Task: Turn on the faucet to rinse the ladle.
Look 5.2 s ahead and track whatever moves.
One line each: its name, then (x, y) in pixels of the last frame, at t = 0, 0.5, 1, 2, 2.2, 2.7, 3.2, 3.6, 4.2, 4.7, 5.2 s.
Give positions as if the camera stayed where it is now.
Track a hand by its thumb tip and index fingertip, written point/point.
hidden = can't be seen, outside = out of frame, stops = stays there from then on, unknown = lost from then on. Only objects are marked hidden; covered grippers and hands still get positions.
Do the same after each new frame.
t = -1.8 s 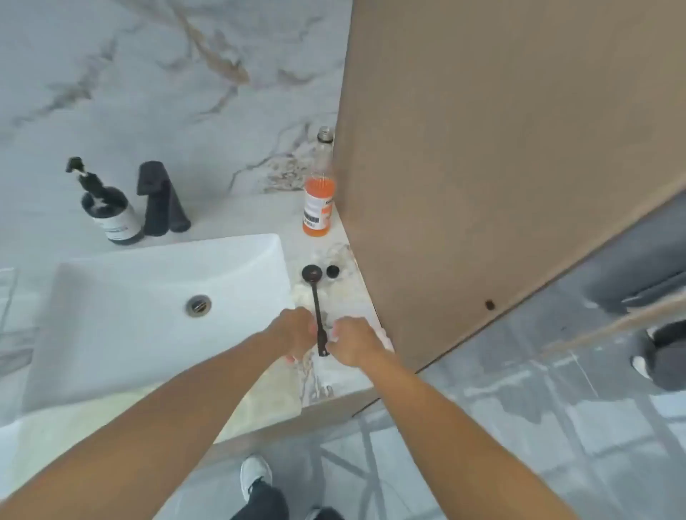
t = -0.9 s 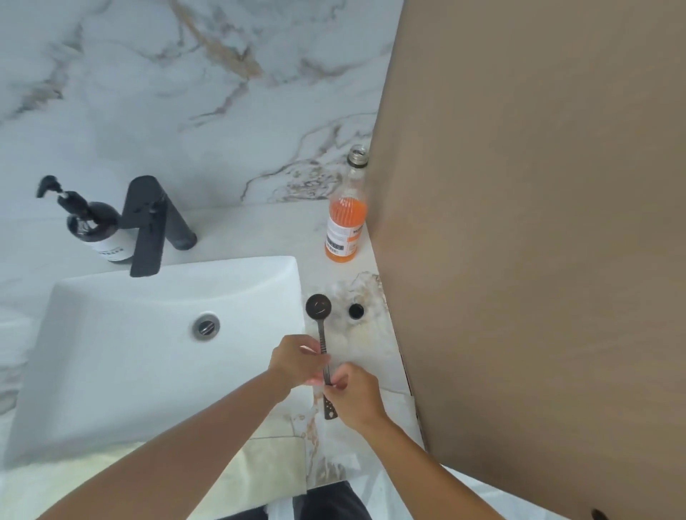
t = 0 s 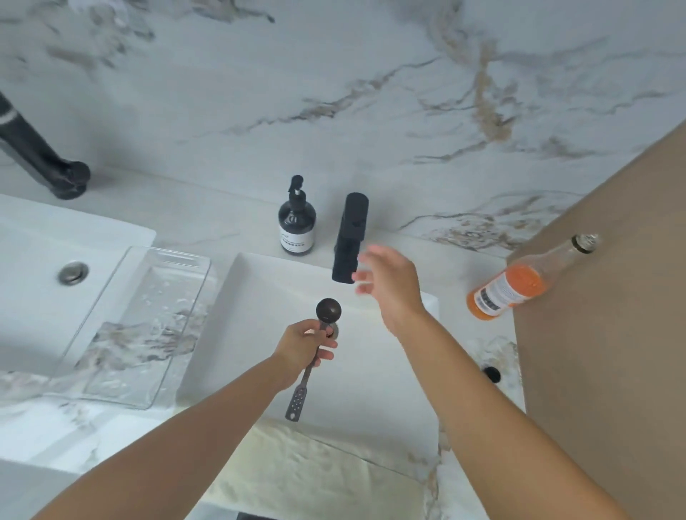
dark long-handled ladle: (314, 357) (321, 343) (333, 295) (352, 331) (365, 302) (358, 321) (358, 271) (361, 259) (374, 302) (357, 335) (333, 323)
left hand: (323, 337)/(329, 337) (330, 315)/(337, 324) (333, 292)/(337, 315) (339, 296)/(348, 291) (342, 296)/(345, 301) (332, 312)/(337, 308) (349, 312)/(349, 312) (346, 297)/(335, 304) (334, 296)/(338, 286) (344, 293)/(348, 291) (340, 307)/(349, 325)
right hand: (365, 258)/(360, 254) (376, 222)/(378, 219) (340, 300)/(335, 292) (336, 298)/(329, 312) (354, 298)/(358, 316) (343, 313)/(351, 331) (368, 284)/(387, 269) (352, 280)/(349, 286) (349, 300)/(341, 303) (341, 305)/(341, 292) (343, 289)/(341, 282)

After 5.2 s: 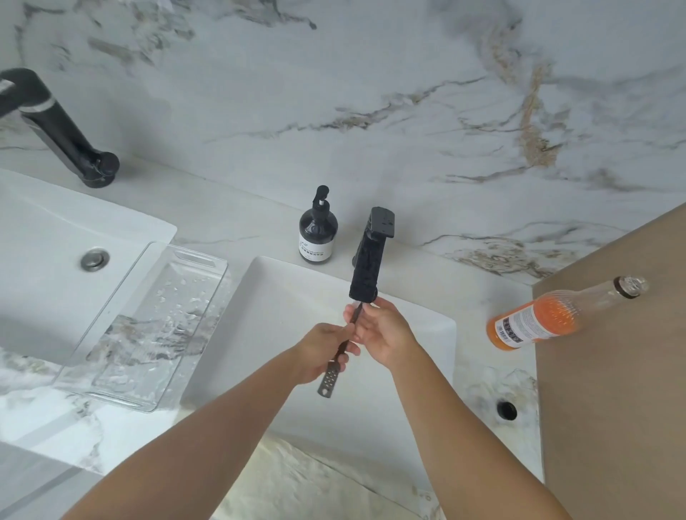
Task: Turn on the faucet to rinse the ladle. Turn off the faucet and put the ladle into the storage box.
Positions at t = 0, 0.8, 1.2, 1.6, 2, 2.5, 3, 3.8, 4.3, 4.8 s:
dark long-handled ladle: (345, 341) (379, 303) (391, 296) (372, 311) (319, 337) (316, 352) (313, 356) (385, 320) (408, 335) (417, 342)
left hand: (354, 325)/(361, 344) (376, 306)/(372, 320) (363, 312)/(366, 312) (331, 315)/(326, 322) (317, 336)/(309, 358) (316, 347)/(316, 362) (312, 354)/(311, 369) (376, 329)/(383, 347) (374, 349)/(379, 362) (384, 381)/(387, 379)
right hand: (359, 305)/(357, 298) (407, 296)/(412, 281) (429, 294)/(436, 282) (410, 316)/(408, 308) (353, 321)/(350, 312) (403, 257)/(400, 229) (381, 318)/(386, 303) (411, 289)/(396, 267) (477, 294)/(415, 287) (407, 352)/(405, 344)

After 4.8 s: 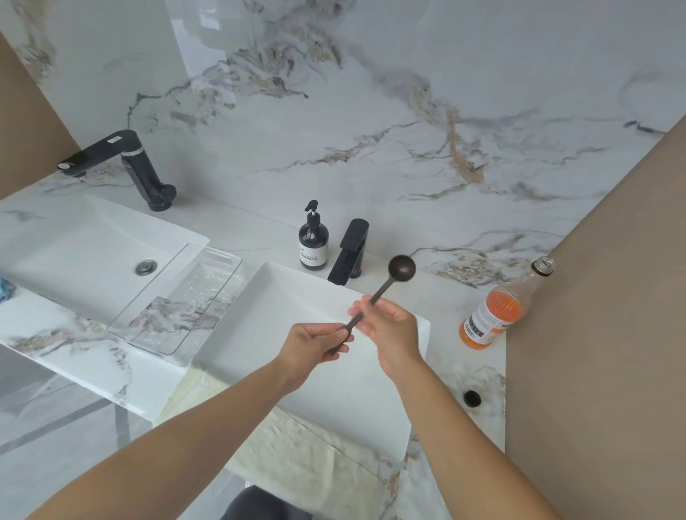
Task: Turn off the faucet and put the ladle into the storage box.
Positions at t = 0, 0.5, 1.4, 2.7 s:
dark long-handled ladle: (370, 303) (349, 311) (251, 284) (190, 305)
left hand: (343, 333)/(348, 337) (328, 344)/(330, 348) (233, 308)/(242, 315) (167, 323)/(173, 320)
right hand: (360, 308)/(359, 303) (352, 298)/(353, 299) (261, 269)/(256, 274) (197, 289)/(192, 286)

